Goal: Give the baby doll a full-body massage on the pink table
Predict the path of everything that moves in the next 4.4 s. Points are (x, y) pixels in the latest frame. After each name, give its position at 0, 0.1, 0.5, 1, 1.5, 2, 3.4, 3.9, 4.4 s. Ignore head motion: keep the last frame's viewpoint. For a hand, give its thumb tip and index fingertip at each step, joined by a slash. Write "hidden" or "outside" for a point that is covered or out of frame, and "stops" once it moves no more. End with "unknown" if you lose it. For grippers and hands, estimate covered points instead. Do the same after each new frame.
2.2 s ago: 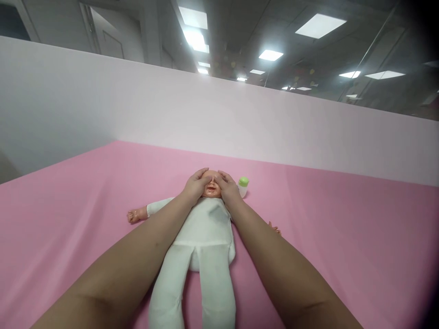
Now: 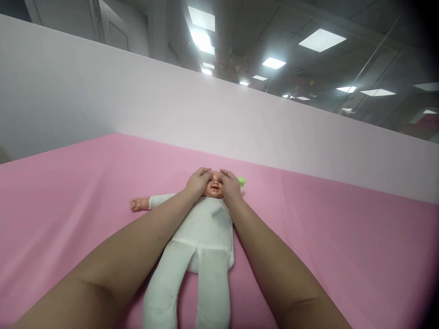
baby doll in white onesie: (204, 234) (205, 234) (205, 234) (205, 237) (209, 250) stops
left hand: (213, 174)/(212, 171) (214, 174)/(212, 171) (216, 176)/(213, 170) (212, 174)/(212, 170) (206, 179)/(206, 173) (212, 182)/(208, 173) (204, 175)/(207, 173) (210, 179)/(208, 174) (211, 178)/(207, 174)
right hand: (219, 174)/(219, 170) (219, 174)/(218, 170) (218, 175)/(219, 170) (224, 177)/(219, 171) (220, 180)/(219, 175) (218, 182)/(220, 176) (220, 183)/(221, 176) (216, 184)/(221, 179) (219, 180)/(220, 178)

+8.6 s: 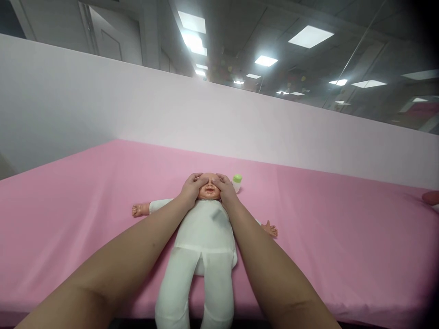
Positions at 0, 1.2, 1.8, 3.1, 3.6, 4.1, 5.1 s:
baby doll in white onesie: (205, 238) (206, 238) (206, 238) (205, 232) (205, 227) stops
left hand: (208, 178)/(204, 175) (211, 178)/(207, 175) (206, 176)/(205, 174) (211, 188)/(202, 171) (206, 181)/(198, 171) (202, 177)/(199, 173) (198, 176)/(199, 175)
right hand: (213, 179)/(217, 175) (212, 179)/(217, 176) (217, 179)/(217, 174) (209, 191)/(223, 172) (212, 185)/(216, 173) (216, 178)/(216, 174) (219, 177)/(213, 184)

